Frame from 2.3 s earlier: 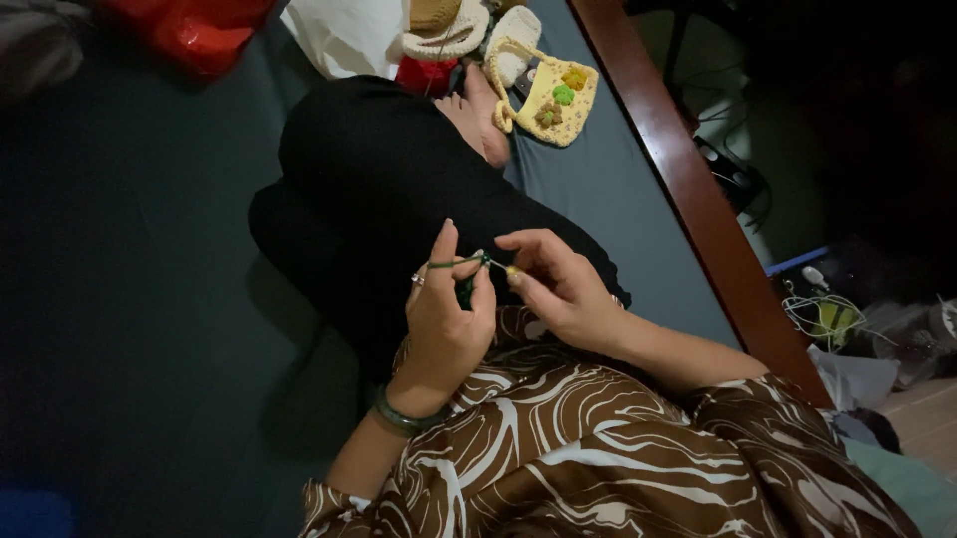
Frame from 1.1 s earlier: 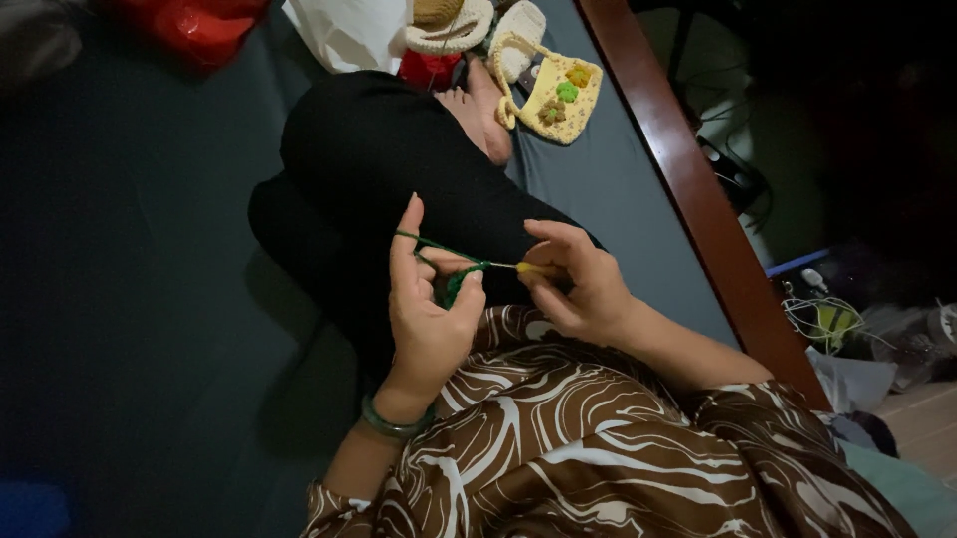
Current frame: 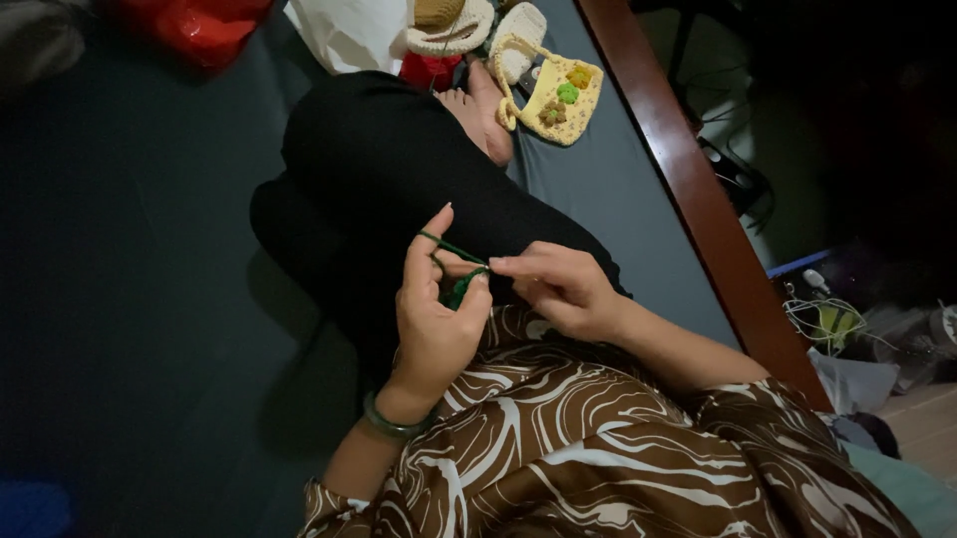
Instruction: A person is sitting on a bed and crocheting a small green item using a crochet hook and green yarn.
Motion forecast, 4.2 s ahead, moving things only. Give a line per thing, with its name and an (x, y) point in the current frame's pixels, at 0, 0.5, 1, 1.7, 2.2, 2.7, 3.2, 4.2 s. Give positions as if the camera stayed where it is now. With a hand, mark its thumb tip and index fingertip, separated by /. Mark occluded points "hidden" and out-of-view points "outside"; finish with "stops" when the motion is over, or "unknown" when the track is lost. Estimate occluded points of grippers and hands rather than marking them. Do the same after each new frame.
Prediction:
yellow-handled crochet hook: (489, 269) (487, 266) hidden hidden (515, 269) (499, 254) (528, 268) (493, 262)
small green crochet piece with yarn: (462, 287) (464, 290) (477, 287) (476, 277) (491, 273) (474, 272) (460, 276) (467, 287)
left hand: (481, 280)/(450, 213) (478, 276)/(461, 219) (480, 271)/(481, 226) (483, 260)/(475, 229) (499, 263)/(486, 232) (494, 267)/(442, 203) (477, 267)/(438, 205) (484, 273)/(465, 217)
right hand: (527, 286)/(496, 263) (543, 270)/(494, 268) (539, 275)/(497, 268) (531, 271)/(496, 256) (521, 277)/(508, 251) (536, 260)/(505, 245) (529, 273)/(499, 258) (540, 270)/(501, 265)

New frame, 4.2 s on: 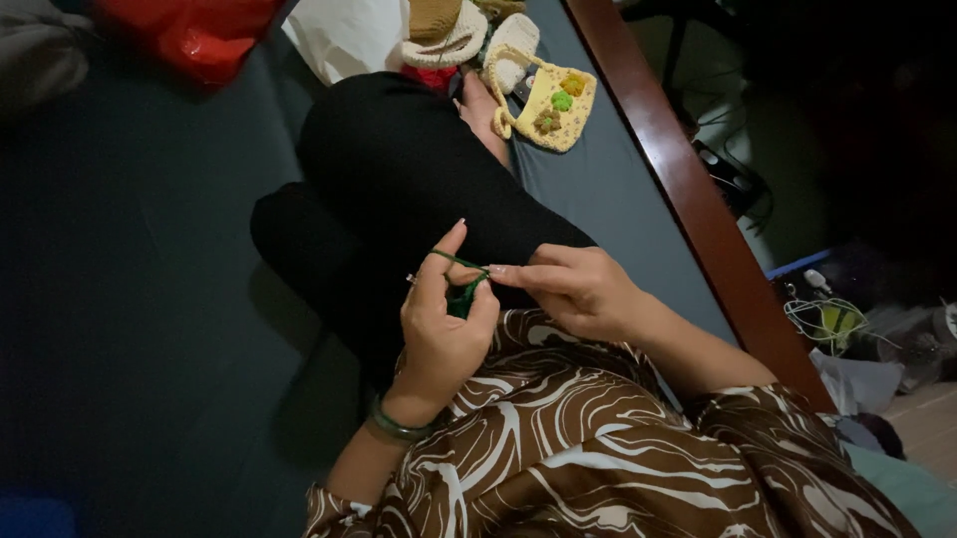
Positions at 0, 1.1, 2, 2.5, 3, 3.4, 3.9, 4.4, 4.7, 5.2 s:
yellow-handled crochet hook: (487, 271) (487, 255) (484, 261) (488, 263) (495, 257) (501, 253) (518, 264) (493, 256) (488, 259) (514, 272)
small green crochet piece with yarn: (462, 296) (472, 288) (458, 291) (473, 296) (479, 288) (485, 281) (484, 283) (465, 281) (462, 282) (472, 282)
left hand: (479, 281)/(459, 227) (481, 263)/(474, 247) (473, 273)/(444, 228) (482, 269)/(482, 244) (504, 270)/(528, 251) (497, 258)/(483, 233) (502, 264)/(472, 226) (483, 270)/(423, 209) (477, 269)/(424, 212) (487, 275)/(441, 214)
right hand: (534, 277)/(495, 273) (530, 276)/(499, 258) (528, 281)/(493, 266) (531, 281)/(498, 270) (533, 277)/(505, 275) (533, 271)/(510, 256) (524, 275)/(511, 261) (529, 267)/(505, 250) stops

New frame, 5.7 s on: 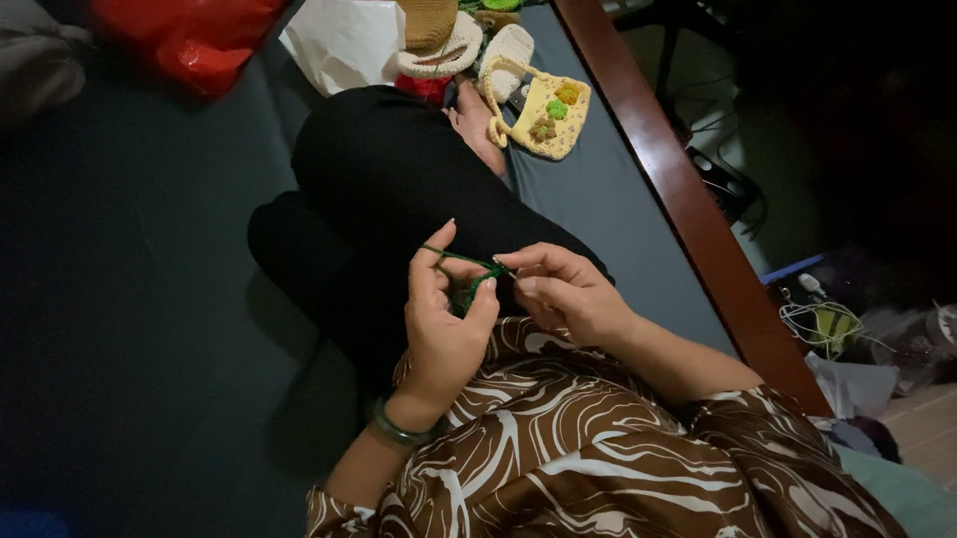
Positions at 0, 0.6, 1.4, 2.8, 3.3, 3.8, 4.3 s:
yellow-handled crochet hook: (513, 276) (491, 273) hidden (500, 260) (496, 264) (517, 278) (489, 271)
left hand: (487, 284)/(448, 225) (481, 284)/(458, 238) (491, 273)/(494, 243) (492, 275)/(445, 217) (475, 276)/(433, 221) (478, 280)/(453, 225) (478, 279)/(457, 229)

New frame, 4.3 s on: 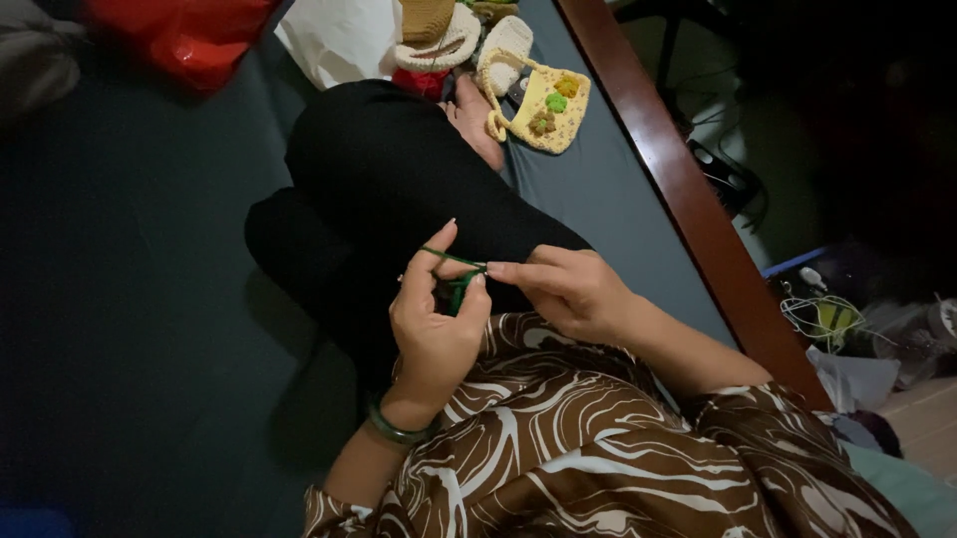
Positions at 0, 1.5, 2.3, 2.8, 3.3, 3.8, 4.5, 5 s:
yellow-handled crochet hook: (486, 269) (487, 259) (493, 263) (485, 263) (513, 273) (487, 271) (488, 273) (486, 264)
left hand: (475, 277)/(453, 227) (480, 264)/(471, 240) (492, 278)/(450, 222) (468, 273)/(439, 225) (482, 280)/(464, 235) (474, 280)/(460, 237) (476, 282)/(468, 243) (483, 267)/(484, 252)

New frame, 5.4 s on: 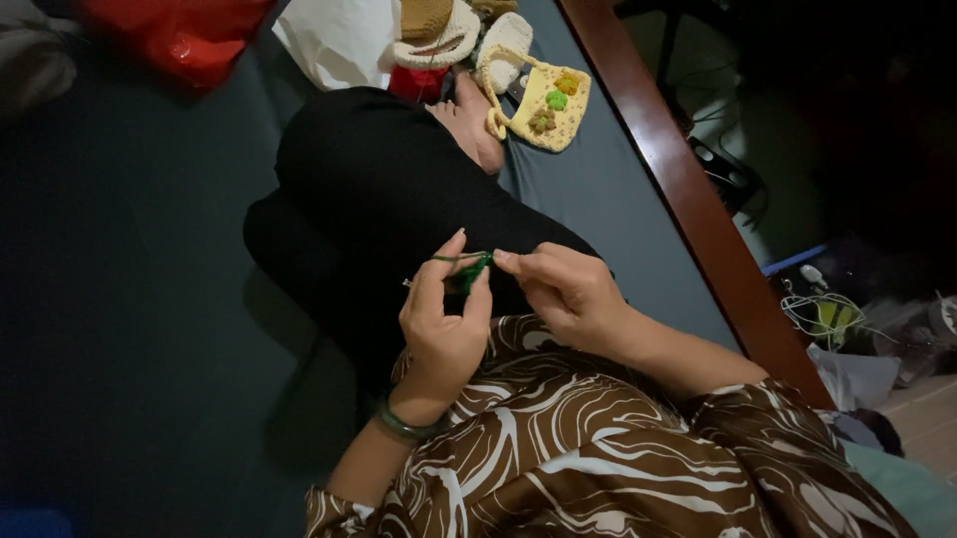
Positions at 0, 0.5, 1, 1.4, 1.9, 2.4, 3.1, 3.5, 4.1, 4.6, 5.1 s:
yellow-handled crochet hook: (484, 254) (506, 260) (482, 261) (485, 266) (514, 280) (510, 280) (508, 280) (508, 280) (515, 269) (515, 273) (508, 286)
small green crochet piece with yarn: (468, 278) (478, 275) (458, 276) (455, 277) (458, 286) (460, 285) (463, 285) (465, 286) (478, 272) (481, 294) (481, 302)
left hand: (479, 269)/(461, 238) (492, 272)/(468, 236) (476, 273)/(449, 231) (467, 275)/(449, 234) (480, 280)/(465, 237) (480, 281)/(462, 242) (481, 282)/(467, 245) (482, 280)/(466, 244) (478, 269)/(481, 262) (440, 272)/(470, 290) (465, 300)/(472, 259)
right hand: (529, 270)/(496, 258) (520, 275)/(503, 258) (530, 263)/(490, 252) (531, 271)/(490, 260) (522, 283)/(497, 257) (511, 283)/(498, 264) (512, 285)/(492, 264) (513, 287)/(494, 268) (521, 272)/(494, 252) (530, 284)/(496, 262) (527, 297)/(490, 280)

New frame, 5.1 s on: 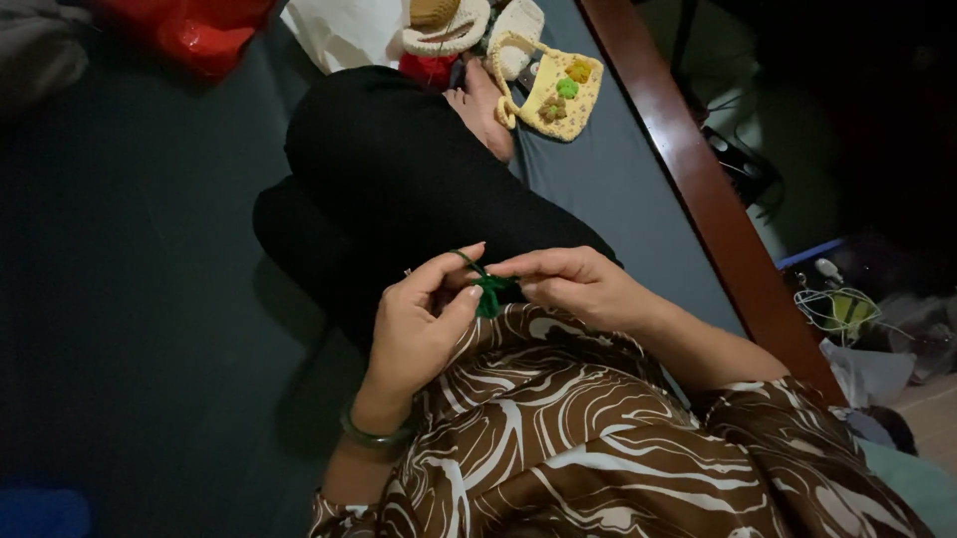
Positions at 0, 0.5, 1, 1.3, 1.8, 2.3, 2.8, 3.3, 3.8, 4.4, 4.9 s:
yellow-handled crochet hook: (514, 278) (488, 290) (481, 274) (487, 260) (510, 263) (520, 262) (521, 273) hidden hidden (523, 267) (529, 257)
small green crochet piece with yarn: (487, 294) (480, 304) (485, 293) (474, 278) (490, 279) (472, 273) (491, 280) (506, 360) (508, 293) (509, 258) (496, 273)
left hand: (471, 292)/(478, 250) (472, 289)/(483, 254) (476, 277)/(483, 242) (477, 270)/(477, 245) (498, 267)/(492, 249) (469, 276)/(445, 225) (480, 285)/(475, 231) (448, 296)/(508, 339) (507, 289)/(515, 258) (501, 259)/(500, 241) (495, 270)/(477, 230)
right hand: (534, 290)/(497, 272) (536, 285)/(496, 284) (533, 286)/(496, 278) (533, 277)/(495, 261) (532, 274)/(505, 254) (530, 267)/(489, 258) (535, 282)/(497, 260) (564, 314)/(516, 332) (566, 281)/(511, 273) (530, 268)/(507, 246) (526, 264)/(526, 235)

